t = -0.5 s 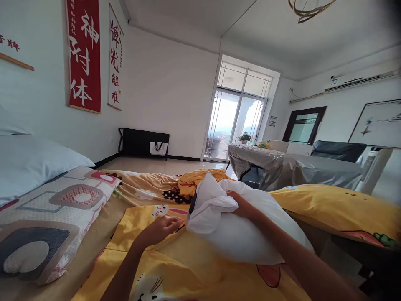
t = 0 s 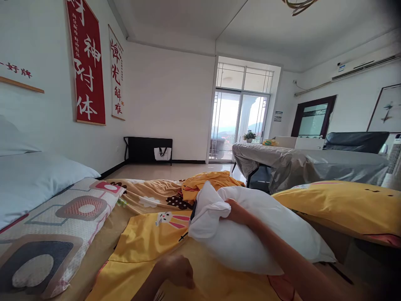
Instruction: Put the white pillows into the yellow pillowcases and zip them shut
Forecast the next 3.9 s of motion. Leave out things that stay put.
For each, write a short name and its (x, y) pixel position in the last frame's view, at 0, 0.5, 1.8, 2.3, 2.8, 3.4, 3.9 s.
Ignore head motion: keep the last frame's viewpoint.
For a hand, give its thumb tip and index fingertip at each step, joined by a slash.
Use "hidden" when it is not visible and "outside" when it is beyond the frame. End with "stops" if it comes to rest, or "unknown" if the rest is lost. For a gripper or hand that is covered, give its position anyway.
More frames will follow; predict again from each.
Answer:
white pillow: (254, 227) (252, 235) (243, 224) hidden hidden (265, 237) (271, 242)
yellow pillowcase with rabbit print: (175, 258) (159, 264) (159, 280) (160, 279) (166, 281) (161, 271) (165, 272)
left hand: (193, 287)/(195, 285) (169, 266)/(171, 269) (169, 236)/(177, 238) (174, 232)/(178, 234) (169, 268)/(173, 254) (188, 292)/(183, 292) (185, 267)/(186, 277)
right hand: (216, 219)/(220, 218) (200, 239)/(204, 236) (175, 231)/(174, 228) unknown

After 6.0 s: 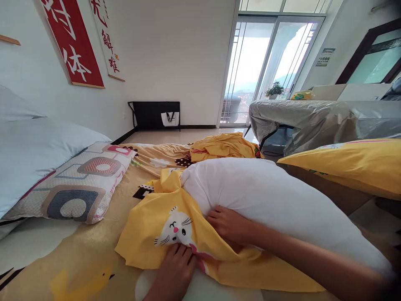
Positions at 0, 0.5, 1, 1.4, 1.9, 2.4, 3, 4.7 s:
white pillow: (273, 209) (266, 208) (265, 211) (282, 209) stops
yellow pillowcase with rabbit print: (185, 238) (172, 236) (179, 242) (188, 239) (189, 239) (196, 239) (194, 236) (194, 229)
left hand: (191, 258)/(195, 260) (213, 255)/(215, 260) (129, 235)/(123, 245) (160, 223)/(158, 230) (154, 212)/(154, 212) (144, 213)/(148, 217) (158, 212)/(160, 211) (149, 220)/(150, 219)
right hand: (213, 231)/(217, 231) (190, 225)/(198, 225) (197, 237)/(188, 237) (194, 215)/(201, 215) (230, 257)/(226, 253) (235, 229)/(229, 224) (197, 207)/(199, 207) (156, 208)/(159, 210)

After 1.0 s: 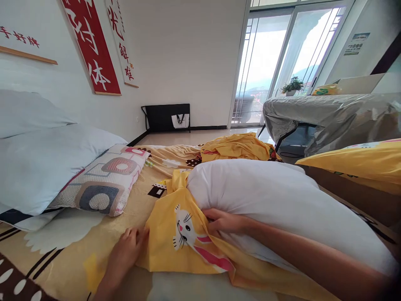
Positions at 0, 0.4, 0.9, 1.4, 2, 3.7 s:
white pillow: (279, 211) (296, 209) stops
yellow pillowcase with rabbit print: (191, 238) (201, 236) (202, 235) (208, 236) (206, 233) (206, 226)
left hand: (145, 229)/(141, 237) (173, 219)/(171, 226) (168, 208)/(168, 209) (159, 209)/(162, 214) (172, 209)/(173, 208) (164, 215)/(165, 214)
right hand: (209, 234)/(200, 233) (207, 213)/(213, 213) (243, 254)/(238, 250) (247, 228)/(241, 223) (209, 205)/(210, 206) (170, 205)/(173, 206)

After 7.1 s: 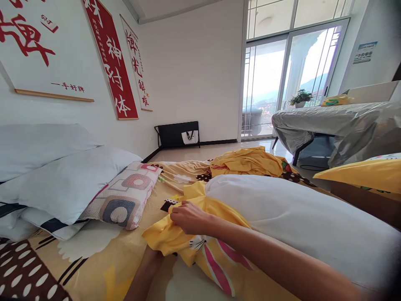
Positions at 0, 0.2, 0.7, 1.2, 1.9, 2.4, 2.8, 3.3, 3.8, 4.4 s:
white pillow: (298, 222) (298, 222) (298, 222) (298, 222) (298, 222) (298, 222) (298, 222) (287, 232) (291, 234) (308, 200)
yellow pillowcase with rabbit print: (210, 238) (210, 238) (214, 240) (217, 246) (222, 239) (210, 250) (220, 244) (210, 255) (203, 252) (182, 205)
right hand: (178, 224)/(177, 224) (176, 223)/(175, 223) (167, 226)/(171, 226) (225, 206)/(228, 208) (240, 223)/(239, 223) (250, 265)/(266, 283) (242, 222)/(251, 226) (236, 174)/(237, 172) (231, 186)/(235, 181) (242, 168)/(245, 171)

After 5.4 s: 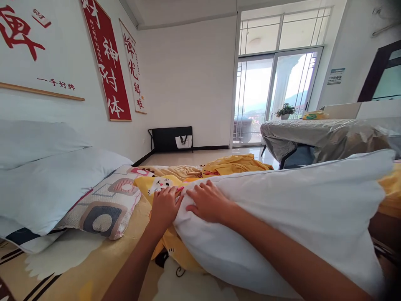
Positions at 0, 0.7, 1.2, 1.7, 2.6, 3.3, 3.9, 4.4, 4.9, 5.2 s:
white pillow: (285, 224) (273, 224) (270, 225) (274, 226) (283, 226) (278, 217) (280, 230) (278, 237) (285, 238) (288, 236)
yellow pillowcase with rabbit print: (162, 209) (166, 212) (166, 211) (173, 206) (168, 200) (173, 204) (170, 203) (171, 204) (180, 206) (182, 207)
left hand: (180, 194)/(179, 191) (183, 199)/(182, 194) (179, 194)/(179, 191) (207, 202)/(209, 200) (192, 198)/(192, 203) (210, 198)/(206, 208) (195, 212)/(196, 210) (216, 187)/(218, 187) (220, 200)/(221, 192) (220, 206)/(222, 211)
right hand: (186, 208)/(190, 196) (192, 226)/(194, 218) (190, 223)/(190, 211) unknown

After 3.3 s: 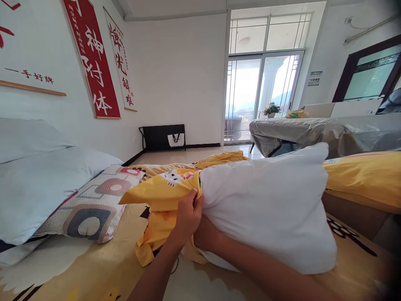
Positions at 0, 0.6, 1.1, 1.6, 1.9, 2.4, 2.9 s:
white pillow: (263, 209) (264, 222) (263, 228) (268, 228) (270, 226) (270, 226) (267, 214)
yellow pillowcase with rabbit print: (163, 202) (160, 202) (162, 203) (171, 205) (173, 205) (175, 208) (188, 203)
left hand: (200, 195)/(196, 205) (185, 209)/(186, 207) (206, 183)/(208, 184) (210, 197)/(211, 188) (210, 202)/(212, 207) (165, 223)/(170, 218) (165, 172)/(165, 172)
right hand: (191, 230)/(183, 225) (202, 197)/(210, 194) (198, 206)/(198, 209) (208, 192)/(201, 188) (222, 185)/(217, 186) (185, 180)/(191, 184) (196, 166)/(207, 173)

